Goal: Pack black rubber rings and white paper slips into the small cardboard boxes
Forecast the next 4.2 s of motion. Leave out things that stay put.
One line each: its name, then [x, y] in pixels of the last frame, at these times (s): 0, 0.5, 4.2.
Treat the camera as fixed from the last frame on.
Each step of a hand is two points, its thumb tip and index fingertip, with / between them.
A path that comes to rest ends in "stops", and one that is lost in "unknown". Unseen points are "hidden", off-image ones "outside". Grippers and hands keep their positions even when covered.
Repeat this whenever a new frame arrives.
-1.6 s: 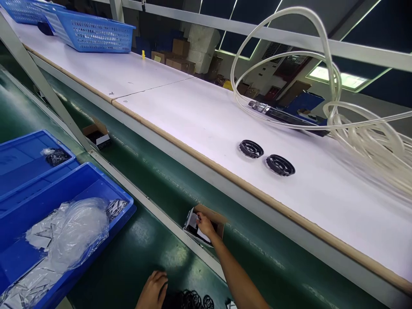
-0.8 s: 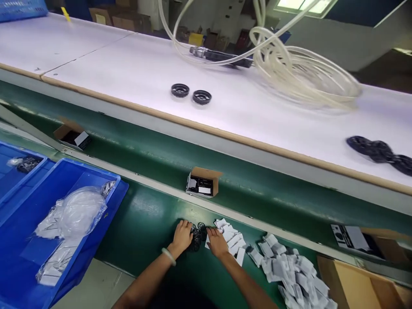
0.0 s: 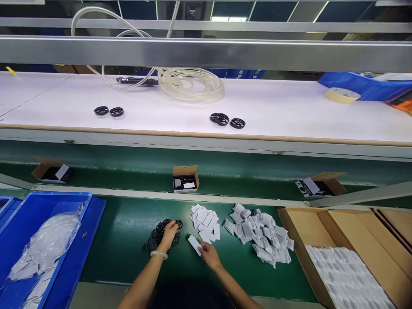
white paper slip: [195, 245] [172, 250] hidden
black rubber ring: [178, 224] [171, 240] hidden
left hand: [179, 226]/[180, 227] [172, 242]/[169, 244] [113, 182]/[116, 178]
right hand: [199, 247]/[198, 251] [191, 242]/[190, 238] unknown

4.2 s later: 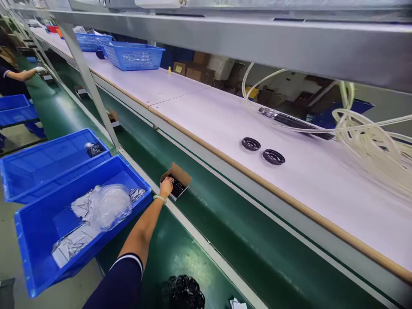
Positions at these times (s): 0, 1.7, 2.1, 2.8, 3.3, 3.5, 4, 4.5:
small translucent white packet: hidden [221, 286] [207, 213] [204, 216] [214, 219] stops
left hand: [171, 184]/[174, 182] [202, 218]/[202, 210] [194, 233]/[195, 226] [183, 270]/[188, 271] [178, 285]/[182, 283] [192, 292]/[197, 284] [199, 305]/[194, 296] outside

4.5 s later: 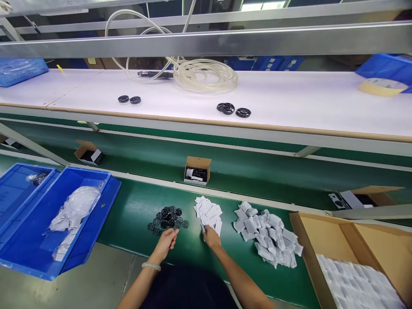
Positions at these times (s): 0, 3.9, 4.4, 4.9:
white paper slip: [203, 229] [139, 168] [145, 169] [152, 170]
left hand: [179, 229]/[174, 237] [140, 161]/[140, 162] [143, 167]/[146, 162] [151, 166]/[150, 165]

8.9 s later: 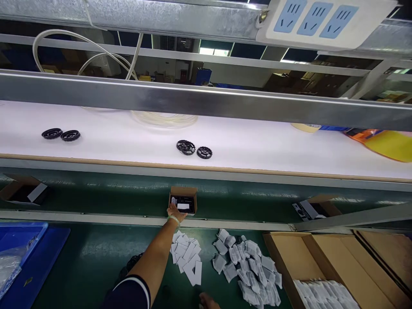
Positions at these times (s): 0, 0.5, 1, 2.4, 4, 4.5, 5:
small translucent white packet: [174, 202] [183, 202] [183, 202] [183, 202] hidden hidden hidden
white paper slip: [198, 273] [198, 273] [198, 273] [200, 281] [77, 239] [99, 217] [114, 202]
black rubber ring: hidden hidden hidden [166, 304] [95, 236] hidden hidden
left hand: [187, 213]/[176, 205] [162, 255]/[161, 249] unknown

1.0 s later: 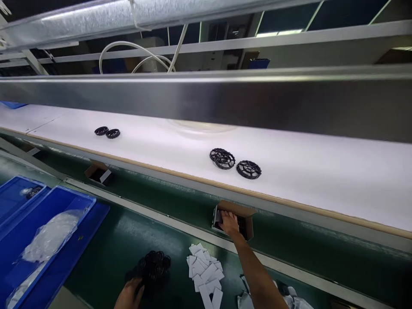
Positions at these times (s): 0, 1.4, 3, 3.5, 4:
white paper slip: [217, 299] outside [111, 219] [130, 205] [143, 194]
black rubber ring: hidden outside [124, 219] hidden hidden
right hand: [222, 223]/[220, 213] outside unknown

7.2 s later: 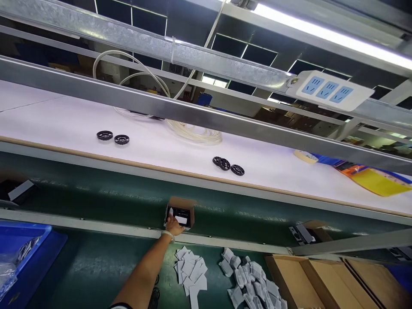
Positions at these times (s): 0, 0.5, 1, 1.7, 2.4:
white paper slip: [181, 220] [181, 220] [181, 220] [211, 218] [221, 226]
small translucent white packet: [171, 213] [182, 215] [210, 217] stops
left hand: [184, 229]/[173, 218] [194, 235]/[186, 223] [173, 241]/[174, 237] [160, 277]/[161, 268] outside

